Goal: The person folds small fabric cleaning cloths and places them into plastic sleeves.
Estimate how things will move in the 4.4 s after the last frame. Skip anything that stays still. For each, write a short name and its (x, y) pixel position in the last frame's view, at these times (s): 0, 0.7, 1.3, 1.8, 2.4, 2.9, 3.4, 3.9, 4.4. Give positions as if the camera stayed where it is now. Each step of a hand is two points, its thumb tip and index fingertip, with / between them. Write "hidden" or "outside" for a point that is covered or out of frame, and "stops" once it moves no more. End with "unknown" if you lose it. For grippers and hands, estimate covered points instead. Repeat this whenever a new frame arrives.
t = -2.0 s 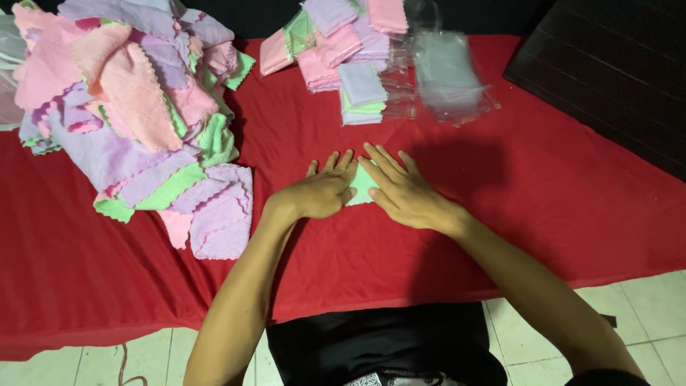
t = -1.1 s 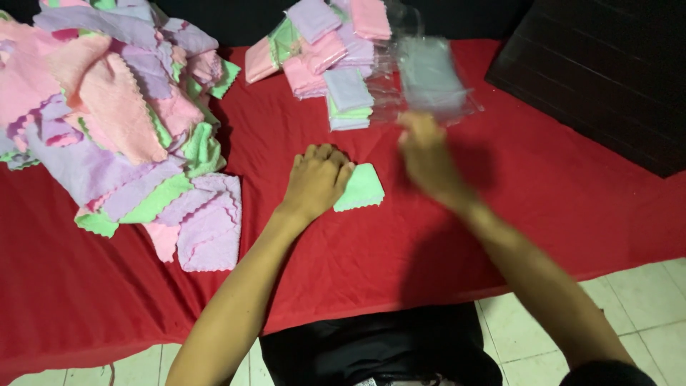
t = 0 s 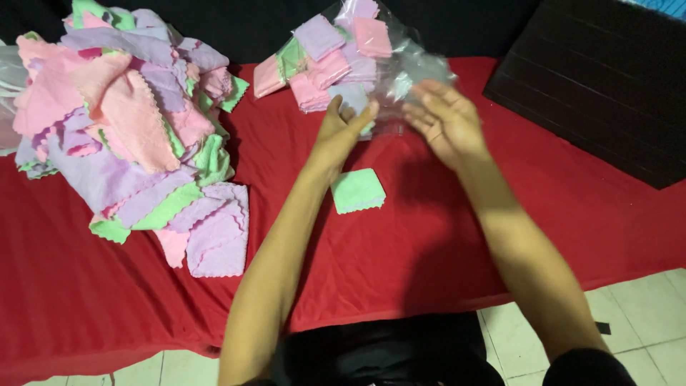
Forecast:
green folded cloth: (358, 191) (358, 191) (358, 191) (358, 191) (350, 188) (351, 162) (344, 167) (357, 158) (359, 143)
clear plastic sleeve: (405, 86) (345, 109) (344, 118) (327, 126) (286, 125) (286, 126) (312, 120) (343, 124) (334, 109)
left hand: (378, 103)/(339, 99) (337, 106)/(337, 105) (299, 95)/(299, 92) (318, 104)/(314, 85) (272, 95)/(259, 72) (279, 105)/(256, 64) (250, 108)/(305, 69) (338, 122)/(364, 100) (351, 132)/(353, 98)
right hand: (424, 99)/(425, 83) (391, 121)/(388, 121) (368, 142)/(353, 122) (345, 178)/(334, 133) (350, 191)/(358, 168) (362, 153)/(366, 134) (351, 156)/(364, 135) (362, 147)/(376, 128) (365, 144)/(384, 123)

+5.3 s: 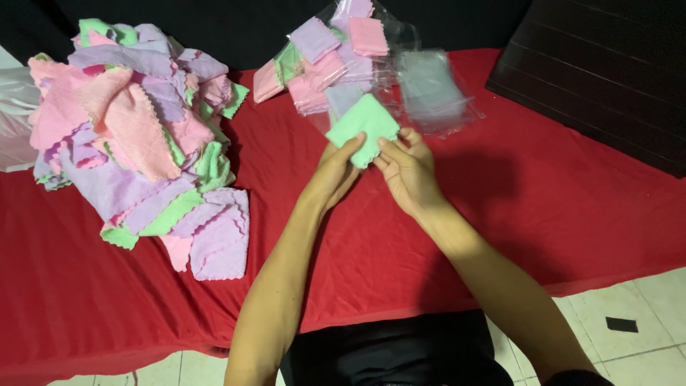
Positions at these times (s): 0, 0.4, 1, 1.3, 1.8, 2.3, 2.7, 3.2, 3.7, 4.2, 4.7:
green folded cloth: (362, 130) (345, 146) (323, 143) (315, 144) (319, 149) (334, 148) (343, 146) (333, 144) (337, 143) (341, 142) (334, 167)
clear plastic sleeve: (348, 120) (328, 141) (311, 141) (305, 141) (311, 147) (331, 149) (341, 150) (336, 151) (344, 156) (352, 158) (349, 174)
left hand: (370, 131)/(363, 115) (295, 120)/(336, 105) (263, 112)/(320, 75) (255, 113)/(306, 76) (263, 110)/(322, 81) (277, 113)/(338, 92) (304, 115)/(351, 104) (277, 122)/(329, 99) (306, 113)/(350, 100) (326, 112)/(357, 111) (331, 141)/(335, 161)
right hand: (378, 136)/(398, 129) (343, 168)/(364, 168) (373, 169)/(348, 163) (369, 166)/(344, 156) (353, 176)/(329, 160) (326, 196)/(326, 144) (331, 198)/(330, 143) (333, 192)/(326, 148) (331, 192)/(325, 145) (337, 188)/(333, 139) (334, 202)/(317, 170)

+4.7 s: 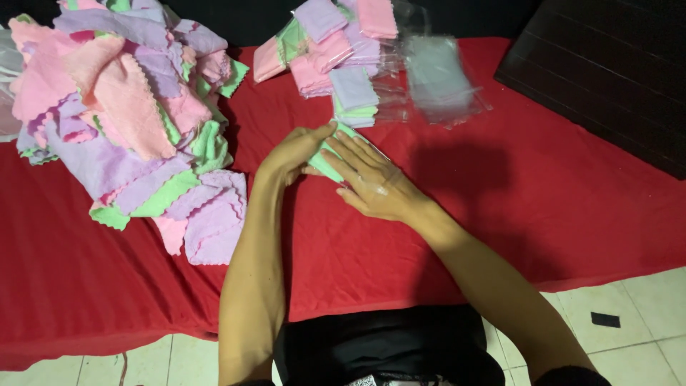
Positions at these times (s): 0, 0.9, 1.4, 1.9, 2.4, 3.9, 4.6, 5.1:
green folded cloth: (338, 153) (349, 107) (368, 142) (355, 150) (329, 123) (309, 105) stops
clear plastic sleeve: (353, 161) (358, 94) (371, 120) (362, 131) (340, 107) (320, 90) stops
pink and green two-sided cloth: (121, 98) (121, 98) (121, 98) (121, 98) (121, 98) (121, 98) (146, 72) (351, 161)
left hand: (335, 125)/(338, 147) (336, 107)/(340, 100) (350, 121)/(353, 120) (332, 116)/(340, 121) (289, 110)/(292, 105) (276, 107)/(245, 87) (118, 66)/(123, 70) (321, 112)/(327, 106)
right hand: (337, 189)/(321, 156) (371, 141)/(371, 105) (385, 120)/(381, 120) (379, 136)/(399, 106) (358, 133)/(348, 115) (365, 151)/(360, 147) (362, 152)/(356, 148) (424, 115)/(374, 112)

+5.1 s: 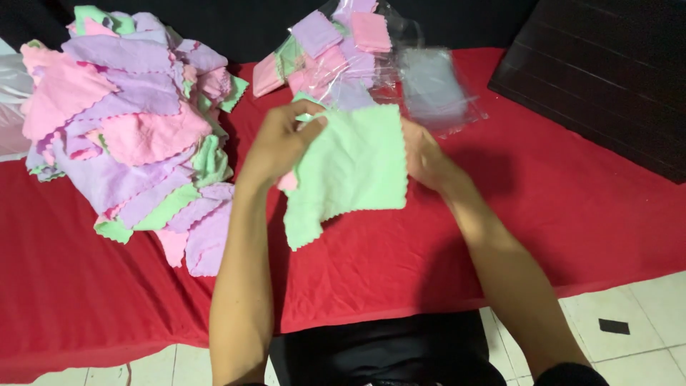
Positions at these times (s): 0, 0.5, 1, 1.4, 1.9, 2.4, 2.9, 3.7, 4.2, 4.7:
pink and green two-sided cloth: (348, 166) (350, 148) (346, 144) (349, 194) (346, 195) (350, 193) (361, 190) (371, 191) stops
left hand: (319, 120)/(324, 114) (304, 135)/(309, 132) (297, 131)/(291, 133) (294, 177)/(288, 163) (286, 162)/(284, 159) (280, 168)/(297, 159) (328, 150)/(322, 146) (344, 160)/(342, 162) (354, 167)/(351, 167) (353, 165)/(347, 161)
right hand: (417, 120)/(370, 119) (396, 116)/(392, 117) (421, 111)/(416, 114) (402, 154)/(403, 154) (340, 189)/(325, 169) (292, 225)/(268, 206) (347, 197)/(340, 185) (372, 219)/(362, 212) (339, 234)/(324, 214) (370, 269)/(347, 238)

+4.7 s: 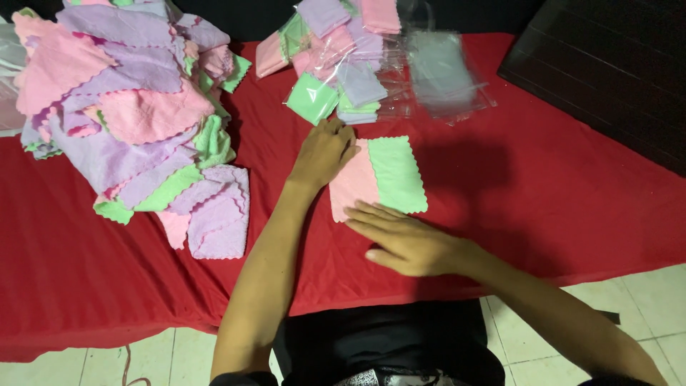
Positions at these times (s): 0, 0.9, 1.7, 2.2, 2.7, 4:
pink and green two-sided cloth: (376, 178) (361, 186) (349, 176) (348, 176) (353, 183) (347, 174)
left hand: (354, 150)/(348, 146) (381, 131)/(362, 126) (330, 144)/(332, 129) (329, 146)/(332, 130) (367, 164)/(364, 157) (344, 144)/(336, 116)
right hand: (369, 255)/(346, 224) (375, 180)/(371, 161) (342, 215)/(345, 218) (337, 228)/(338, 216) (344, 247)/(324, 210) (354, 149)/(354, 133)

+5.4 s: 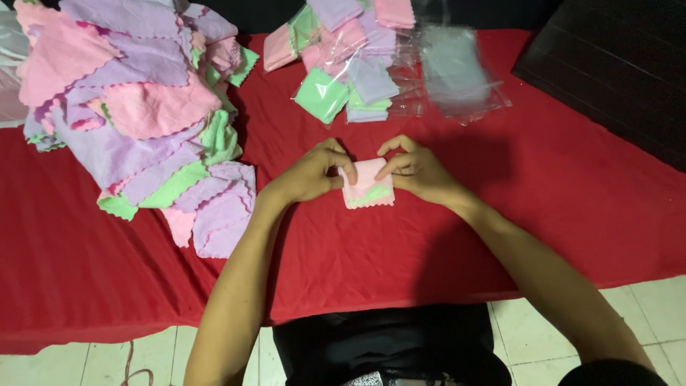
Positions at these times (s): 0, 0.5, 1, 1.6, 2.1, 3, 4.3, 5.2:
pink and green two-sided cloth: (367, 183) (370, 184) (365, 183) (377, 178) (377, 178) (377, 178) (377, 178) (376, 151)
clear plastic sleeve: hidden hidden hidden (447, 70) (461, 62) (374, 104) (341, 117) (309, 112)
left hand: (343, 187)/(352, 181) (353, 156)/(365, 148) (359, 176)/(348, 150) (368, 160)/(359, 141) (387, 155)/(387, 128) (346, 104)/(342, 104) (318, 98)/(319, 77) (284, 87)/(268, 54)
right hand: (388, 180)/(379, 177) (386, 170)/(374, 160) (372, 196)/(370, 161) (444, 96)/(447, 78) (483, 92)/(493, 54) (403, 121)/(396, 117) (357, 166)/(342, 130) (380, 145)/(385, 118)

